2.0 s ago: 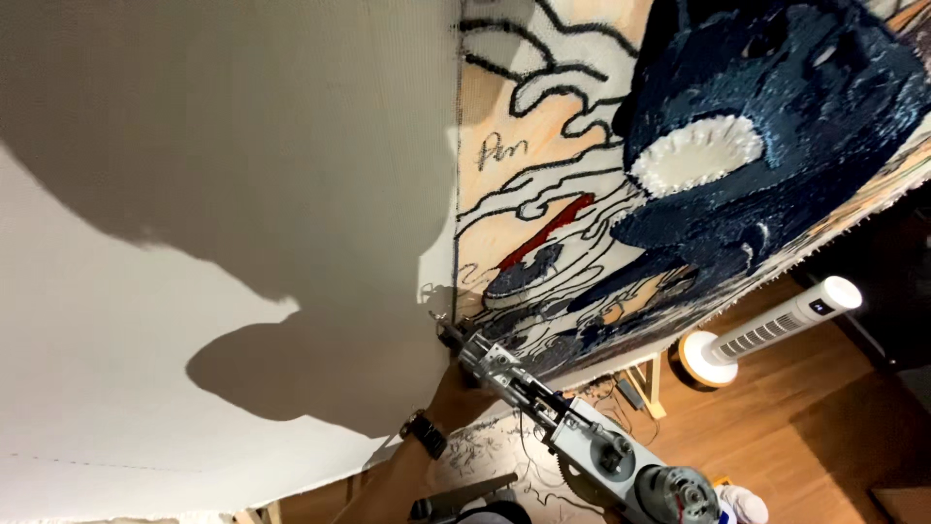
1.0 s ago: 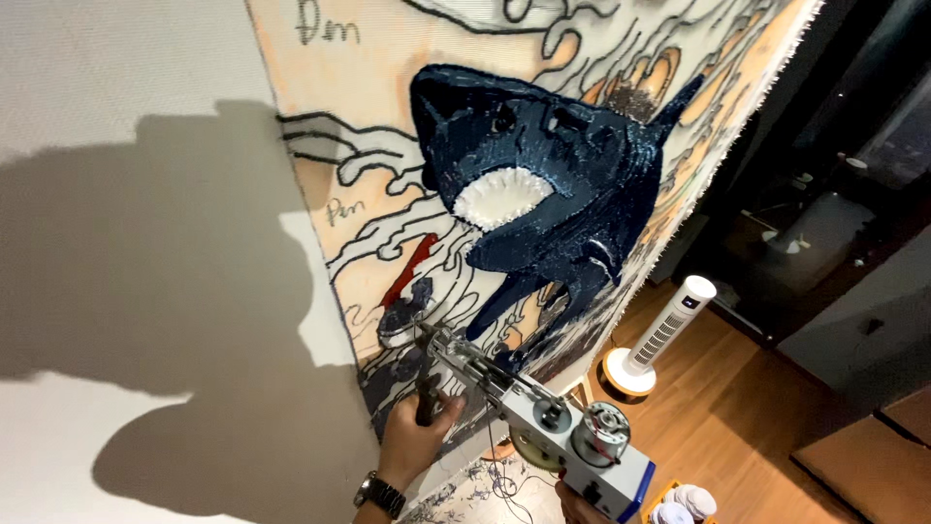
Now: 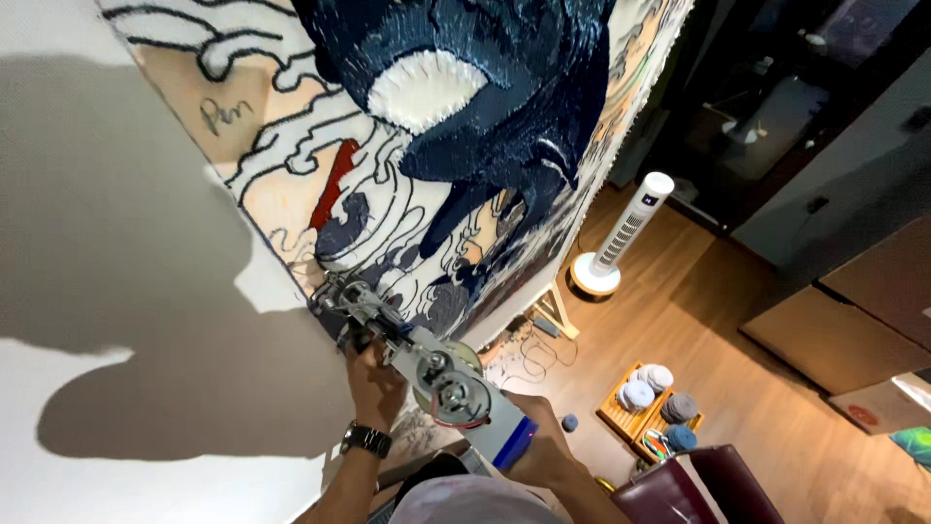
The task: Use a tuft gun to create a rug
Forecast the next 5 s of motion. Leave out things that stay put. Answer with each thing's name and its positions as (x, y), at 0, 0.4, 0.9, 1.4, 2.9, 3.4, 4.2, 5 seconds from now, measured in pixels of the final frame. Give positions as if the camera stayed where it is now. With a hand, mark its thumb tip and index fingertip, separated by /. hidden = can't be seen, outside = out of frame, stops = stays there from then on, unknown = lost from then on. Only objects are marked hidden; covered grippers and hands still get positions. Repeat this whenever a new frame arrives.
grey and blue tufting gun: (426, 367) (416, 384) (384, 422) (401, 396) (505, 344) (507, 329) (529, 360) (571, 383)
left hand: (351, 344)/(376, 346) (361, 356)/(351, 337) (401, 337)/(380, 344) (398, 338)/(366, 327) (459, 334)/(435, 321) (452, 343)/(410, 318) (446, 332)/(420, 310) (504, 356)/(498, 339)
right hand: (477, 439)/(498, 436) (468, 461)/(477, 443) (439, 494)/(438, 444) (451, 473)/(450, 432) (532, 426)/(529, 406) (541, 400)/(519, 382) (527, 426)/(554, 444) (585, 427)/(587, 456)

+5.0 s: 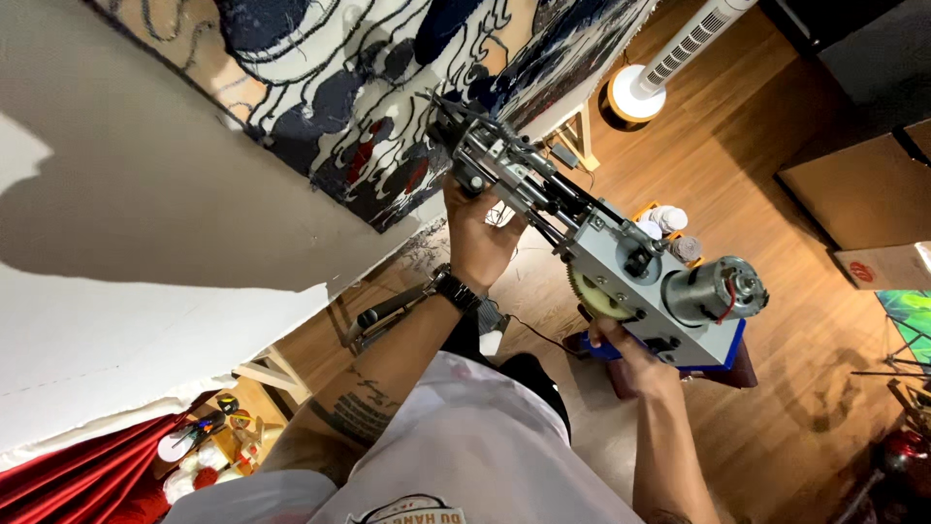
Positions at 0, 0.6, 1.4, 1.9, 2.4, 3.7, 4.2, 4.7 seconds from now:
grey and blue tufting gun: (608, 253) (635, 217) (606, 149) (620, 124) (630, 110) (629, 114) (629, 105) (641, 93)
left hand: (523, 208)/(518, 185) (559, 202)/(546, 173) (541, 143)/(535, 121) (548, 114)/(533, 118) (552, 107)/(546, 98) (589, 94)/(571, 90) (583, 86)/(562, 75) (571, 83)/(559, 68)
right hand: (613, 308)/(607, 336) (638, 277)/(644, 271) (617, 213)/(618, 206) (619, 185)/(625, 172) (626, 169)/(632, 155) (624, 166)/(625, 159) (625, 158)/(627, 157) (635, 148)/(638, 157)

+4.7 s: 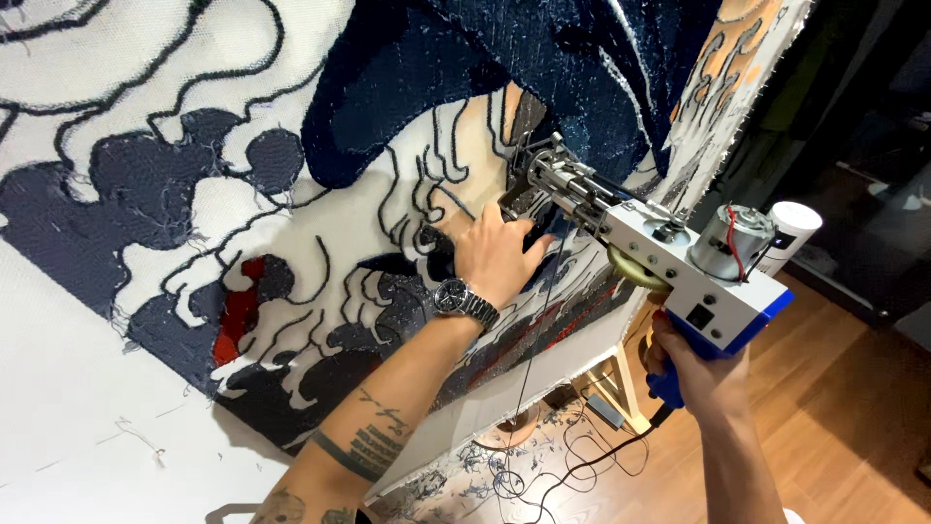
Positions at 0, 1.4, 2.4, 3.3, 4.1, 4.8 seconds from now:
grey and blue tufting gun: (646, 245) (638, 232) (638, 240) (636, 226) stops
left hand: (547, 241)/(532, 228) (558, 231)/(554, 230) (557, 238)/(553, 233) (552, 234)/(549, 224) (552, 230)/(541, 223) (550, 230)/(538, 221)
right hand: (652, 318)/(662, 335) (647, 310)/(646, 313) (650, 313)/(652, 332) (649, 305)/(648, 311) (652, 300)/(661, 285) (656, 297)/(668, 284)

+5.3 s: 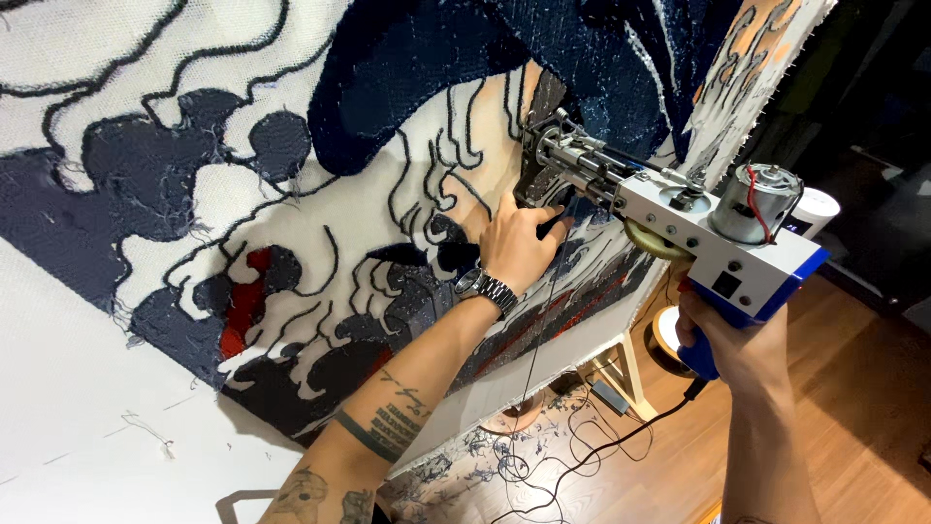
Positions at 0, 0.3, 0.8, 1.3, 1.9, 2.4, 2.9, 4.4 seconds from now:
grey and blue tufting gun: (665, 211) (663, 208) (635, 192) (617, 183) (619, 178) (618, 183) (617, 191) (634, 186)
left hand: (567, 221)/(556, 211) (565, 221)/(554, 212) (498, 211)/(504, 204) (494, 184)/(479, 179) (488, 178)/(479, 164) (487, 175)/(477, 164) (484, 178)/(472, 172) (503, 189)/(483, 195)
right hand: (681, 293)/(692, 278) (677, 289)/(692, 270) (647, 263)/(648, 263) (630, 258)/(643, 239) (637, 249)/(654, 244) (641, 262)/(657, 241) (621, 284)/(626, 280) (651, 281)/(648, 255)

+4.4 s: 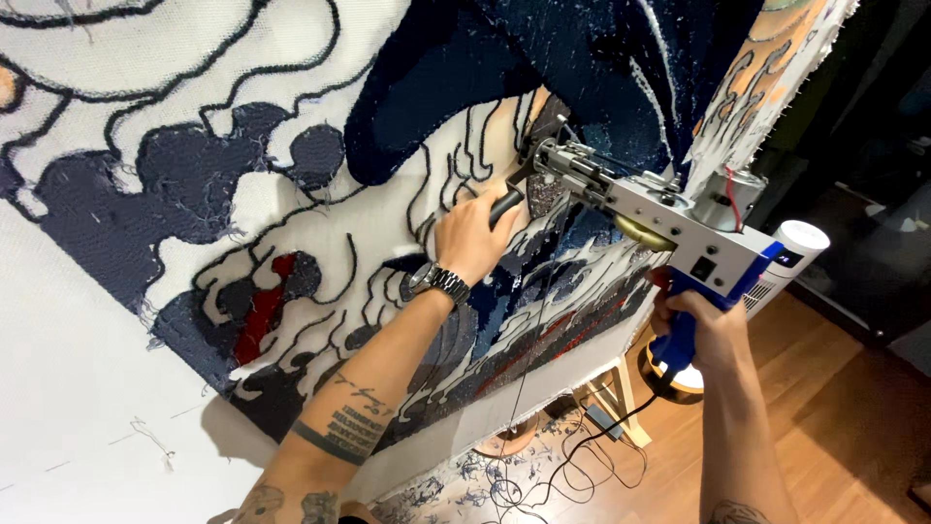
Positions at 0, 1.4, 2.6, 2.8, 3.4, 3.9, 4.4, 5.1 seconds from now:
grey and blue tufting gun: (647, 211) (664, 170) (738, 228) (741, 227) (740, 235) (741, 242) (739, 250) (733, 253)
left hand: (521, 210)/(500, 215) (517, 161)/(507, 162) (527, 102)/(521, 116) (519, 99)/(515, 114) (517, 116)/(515, 128) (540, 125)/(536, 132) (526, 145)/(519, 156) (548, 185)/(526, 189)
right hand: (664, 301)/(661, 276) (674, 263)/(679, 244) (757, 334)/(759, 299) (760, 338)/(760, 300) (763, 345)/(755, 313) (766, 347)/(749, 320) (764, 356)/(743, 325) (759, 352)/(739, 324)

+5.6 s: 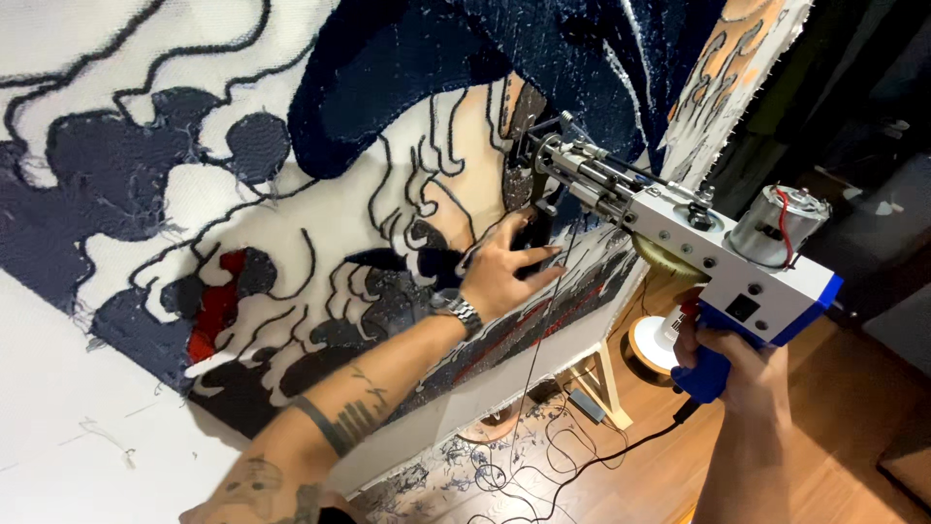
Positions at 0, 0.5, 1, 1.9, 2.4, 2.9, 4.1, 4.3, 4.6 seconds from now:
grey and blue tufting gun: (672, 230) (661, 230) (658, 228) (620, 205) (611, 212) (614, 196) (726, 262) (717, 263) (693, 246)
left hand: (562, 273)/(558, 250) (580, 249)/(585, 246) (579, 256)/(584, 250) (551, 239)/(539, 219) (549, 242)/(531, 212) (546, 229)/(527, 197) (481, 114)/(489, 128) (510, 142)/(501, 146) (506, 140)/(507, 119)
right hand: (702, 330)/(700, 298) (690, 327)/(688, 292) (687, 327)/(689, 292) (632, 300)/(630, 285) (626, 303)/(621, 290) (627, 291)/(620, 277) (745, 367)/(740, 329) (738, 368)/(725, 335) (718, 353)/(712, 325)

